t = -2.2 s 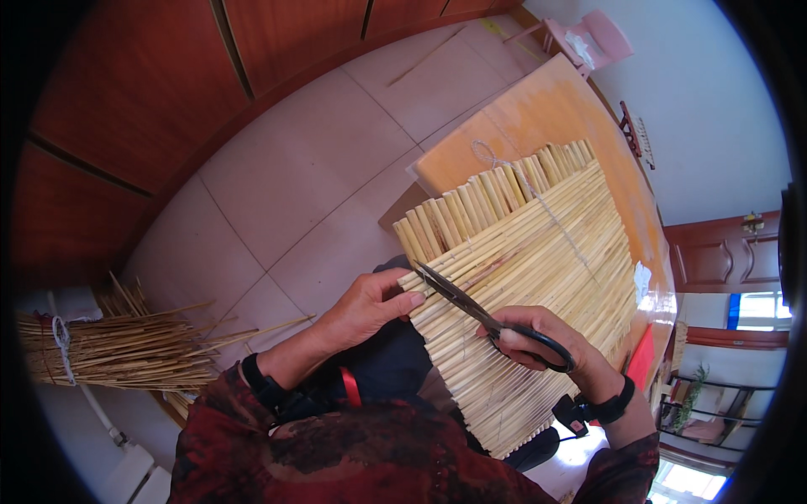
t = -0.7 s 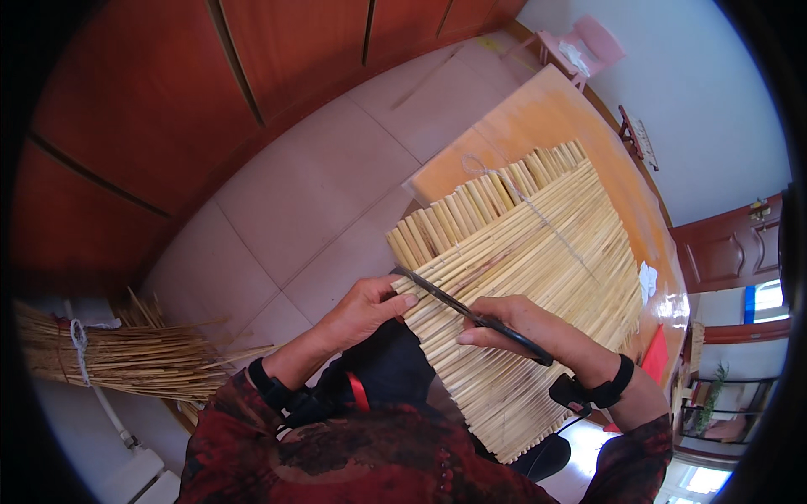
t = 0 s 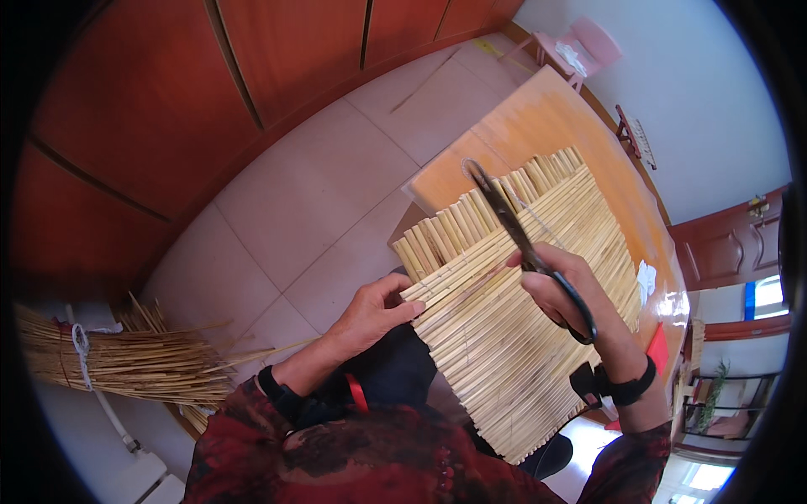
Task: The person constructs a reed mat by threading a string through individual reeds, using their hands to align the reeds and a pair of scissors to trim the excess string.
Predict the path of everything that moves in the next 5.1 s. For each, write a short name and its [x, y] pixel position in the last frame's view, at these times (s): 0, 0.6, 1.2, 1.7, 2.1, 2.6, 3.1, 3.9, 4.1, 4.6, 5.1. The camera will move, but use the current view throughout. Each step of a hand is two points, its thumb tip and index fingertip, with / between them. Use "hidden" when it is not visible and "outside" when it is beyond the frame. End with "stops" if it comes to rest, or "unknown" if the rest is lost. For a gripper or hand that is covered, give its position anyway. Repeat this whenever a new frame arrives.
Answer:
black metal scissors: [530, 256] [484, 365] [490, 364] [595, 342] [624, 368] [621, 371] [619, 376] [615, 388] stops
reed mat: [514, 287] [534, 284] [527, 282] [526, 293] [528, 299] [529, 297] [526, 290] [530, 296] [525, 284] [625, 295] [682, 305]
left hand: [421, 308]/[424, 296] [423, 282]/[425, 275] [401, 273]/[399, 270] [415, 299]/[423, 304] [416, 314]/[413, 318] [405, 301]/[408, 305] [441, 270]/[446, 261] [425, 283]/[440, 259] [436, 301]/[451, 264] [600, 352]/[619, 324] [680, 377]/[692, 355]
right hand: [515, 290]/[510, 273] [497, 364]/[466, 384] [505, 363]/[470, 381] [577, 359]/[586, 336] [617, 373]/[626, 363] [616, 386]/[627, 369] [597, 348]/[604, 328] [457, 258]/[459, 252] [460, 335]/[487, 277] [620, 432]/[654, 388] [692, 413]/[715, 370]

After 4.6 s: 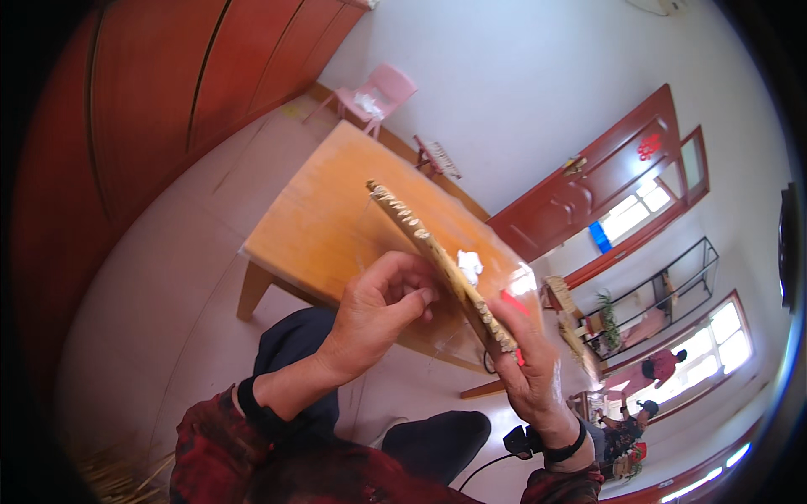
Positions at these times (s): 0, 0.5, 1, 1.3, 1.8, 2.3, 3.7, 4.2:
reed mat: [441, 265] [495, 250] [503, 252] [494, 248] [431, 260] [373, 314] [369, 309] [367, 304]
left hand: [428, 297]/[433, 274] [503, 280]/[505, 264] [487, 264]/[487, 249] [506, 298]/[504, 283] [384, 313]/[387, 286] [310, 359]/[314, 342] stops
right hand: [495, 350]/[494, 304] [544, 301]/[541, 267] [553, 294]/[551, 259] [548, 297]/[546, 261] [472, 344]/[473, 297] [367, 388]/[366, 364] [360, 398]/[359, 402] [357, 439]/[343, 435]

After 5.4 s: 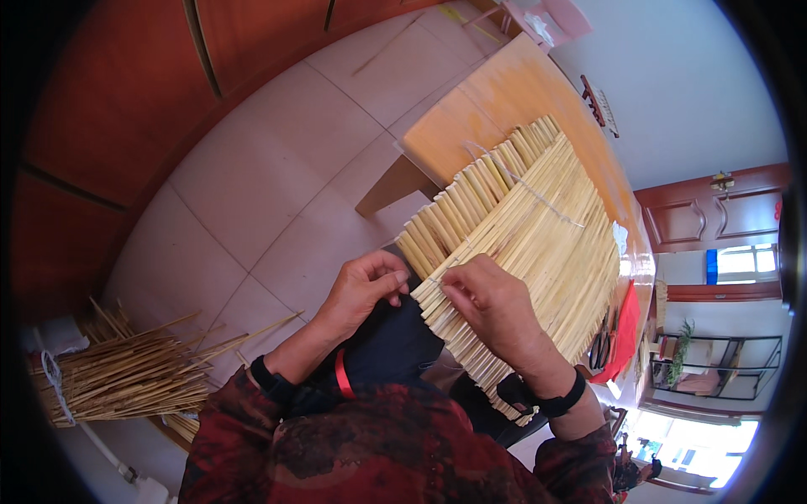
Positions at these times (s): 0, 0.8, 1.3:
left hand: [403, 272]/[408, 274] [414, 279]/[421, 282] [413, 284]/[423, 288]
right hand: [449, 290]/[455, 280] [434, 294]/[437, 284] [462, 290]/[469, 282]

